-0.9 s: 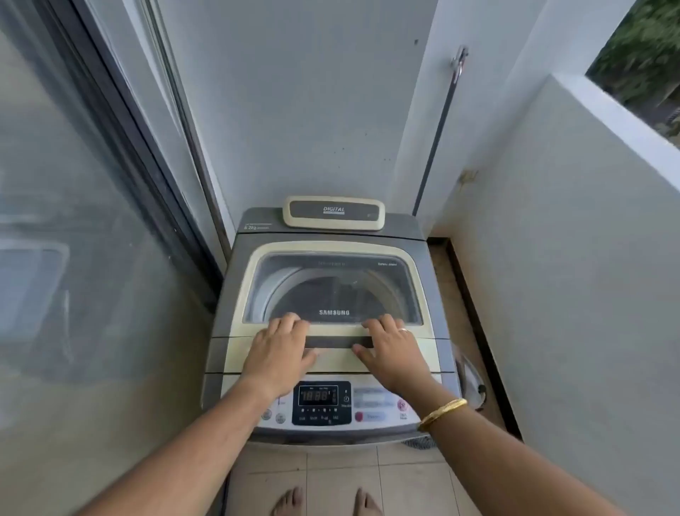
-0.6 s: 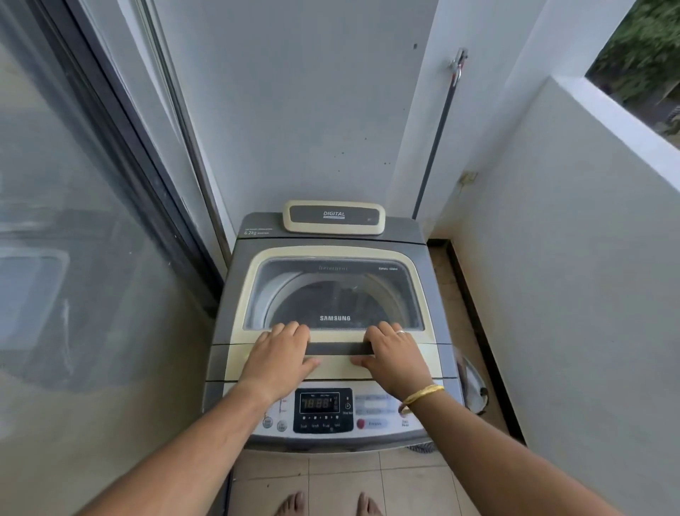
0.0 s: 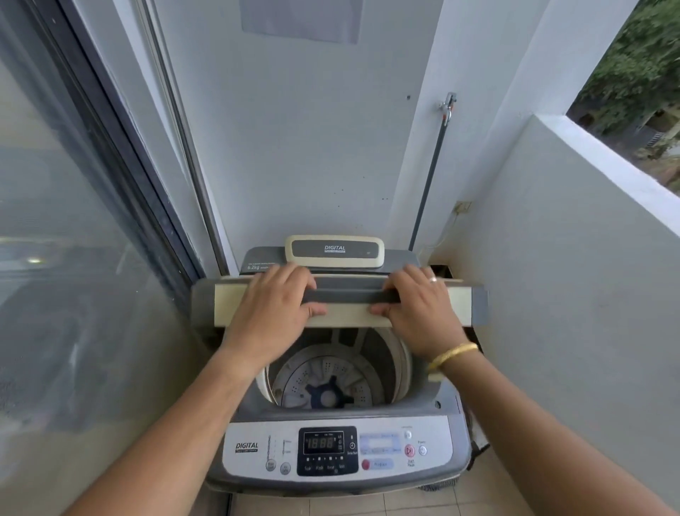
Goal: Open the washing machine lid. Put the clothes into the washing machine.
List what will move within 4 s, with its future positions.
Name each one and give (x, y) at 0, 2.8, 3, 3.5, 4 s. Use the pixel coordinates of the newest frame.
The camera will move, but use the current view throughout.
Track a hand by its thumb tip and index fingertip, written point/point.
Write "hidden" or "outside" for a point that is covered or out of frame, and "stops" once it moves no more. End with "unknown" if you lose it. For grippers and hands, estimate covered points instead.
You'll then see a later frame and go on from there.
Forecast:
grey and cream washing machine lid: (340, 293) (324, 240) stops
beige-brown garment: hidden (444, 396) (469, 370) (484, 314) (385, 321)
left hand: (330, 305)/(312, 286) (486, 345)/(488, 351) (512, 349)/(504, 330) (483, 328)/(488, 299) (392, 272)/(387, 239)
right hand: (373, 303)/(386, 295) (480, 366)/(485, 369) (507, 332)/(516, 337) (559, 229)/(567, 190) (389, 299)/(390, 271)

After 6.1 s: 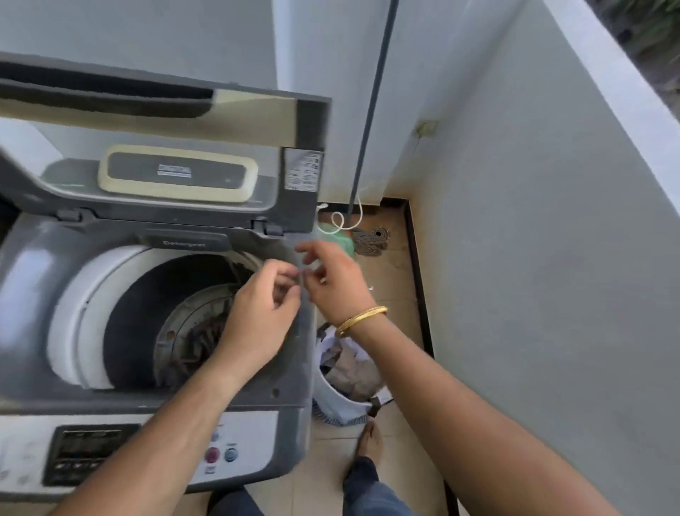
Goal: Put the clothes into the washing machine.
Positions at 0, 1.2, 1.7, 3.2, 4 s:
beige-brown garment: (353, 375) (352, 358) (422, 301) outside (130, 320)
left hand: (296, 288)/(299, 276) (351, 370)/(349, 365) (436, 296)/(412, 297) (79, 325)/(108, 271) (131, 342)/(123, 307)
right hand: (313, 274)/(300, 253) (361, 370)/(360, 375) (411, 293)/(390, 296) (25, 419)/(73, 254) (178, 326)/(182, 291)

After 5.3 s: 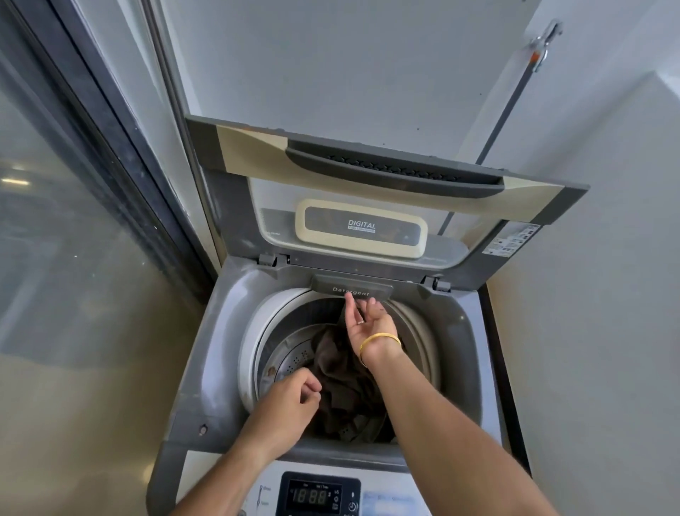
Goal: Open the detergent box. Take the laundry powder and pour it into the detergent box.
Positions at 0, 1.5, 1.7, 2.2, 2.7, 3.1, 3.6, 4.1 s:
left hand: (316, 389)/(322, 389) (327, 297)/(322, 297) (330, 287)/(335, 290) (328, 297)/(328, 300) (325, 320)/(330, 319) (434, 334)/(453, 342) outside unknown
right hand: (363, 303)/(366, 296) (365, 299)/(364, 296) (375, 291)/(368, 294) (384, 289)/(368, 298) (379, 309)/(364, 318) (504, 329)/(507, 332) unknown

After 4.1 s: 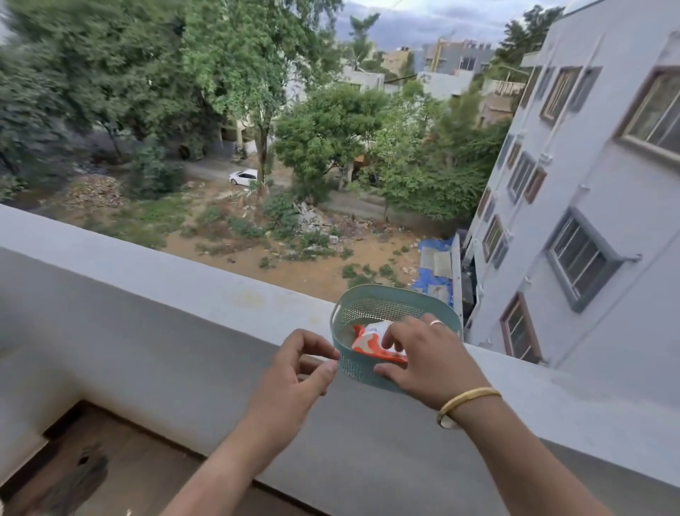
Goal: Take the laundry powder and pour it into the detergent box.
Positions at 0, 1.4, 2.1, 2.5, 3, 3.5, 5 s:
orange laundry powder packet: (382, 342) outside outside outside outside outside outside
left hand: (334, 362)/(332, 355) outside unknown
right hand: (370, 365)/(385, 347) outside unknown

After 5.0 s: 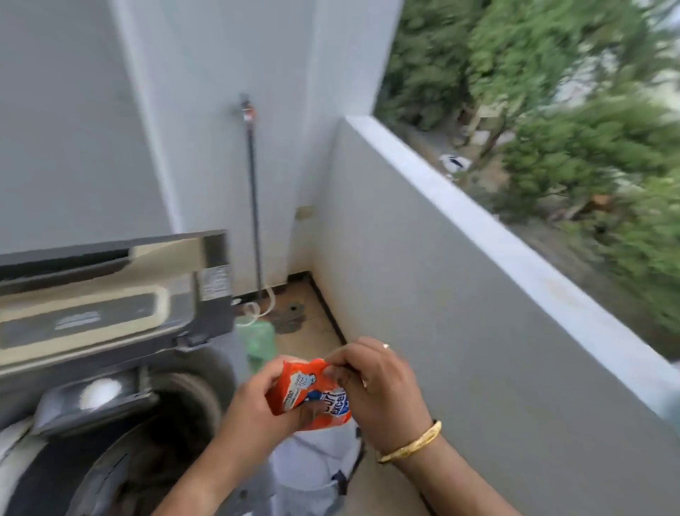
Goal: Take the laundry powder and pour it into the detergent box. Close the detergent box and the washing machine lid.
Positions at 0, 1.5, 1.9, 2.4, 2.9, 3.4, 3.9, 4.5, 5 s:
grey detergent drawer: (93, 402) (93, 402) (93, 402) (93, 402) (93, 402) (104, 398) (114, 395) (113, 387) (109, 388)
orange laundry powder packet: (313, 394) outside outside hidden hidden hidden hidden hidden hidden
left hand: (333, 408)/(312, 369) outside outside (478, 380)/(461, 335) (111, 453)/(96, 403) (59, 462)/(18, 435) (52, 432)/(62, 431) (56, 401)/(63, 405) (51, 404)/(71, 404)
right hand: (331, 364)/(329, 369) outside outside (494, 366)/(504, 310) (122, 450)/(122, 386) (110, 445)/(148, 391) (136, 408)/(134, 406) (129, 385)/(126, 389) (129, 386)/(134, 388)

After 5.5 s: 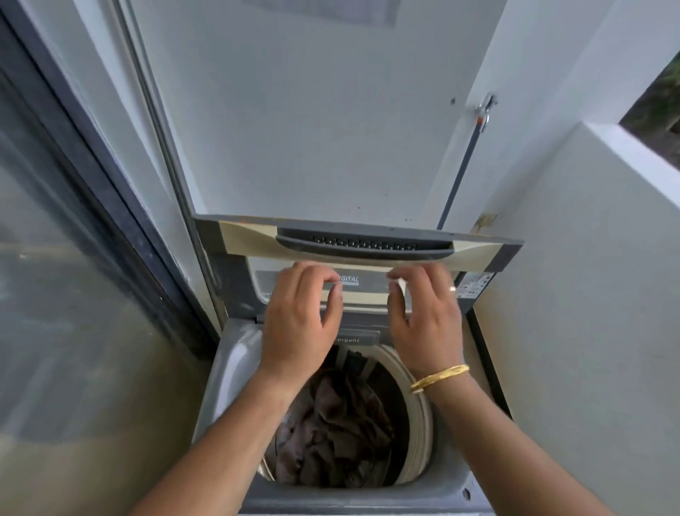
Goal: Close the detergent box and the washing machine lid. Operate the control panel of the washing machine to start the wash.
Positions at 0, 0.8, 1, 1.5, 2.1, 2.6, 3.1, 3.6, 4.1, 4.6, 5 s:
grey and cream washing machine lid: (351, 271) (351, 277) (352, 288) (347, 373) (341, 395) stops
left hand: (333, 287)/(331, 280) (349, 256)/(347, 264) (347, 271)/(345, 282) (329, 416)/(335, 433) (333, 460)/(329, 471) (278, 478)/(276, 466) (257, 480)/(258, 475) (254, 483)/(255, 481) stops
right hand: (398, 286)/(396, 276) (385, 256)/(383, 259) (394, 270)/(388, 275) (395, 420)/(387, 434) (376, 463)/(364, 472) (433, 486)/(420, 473) outside outside outside outside outside

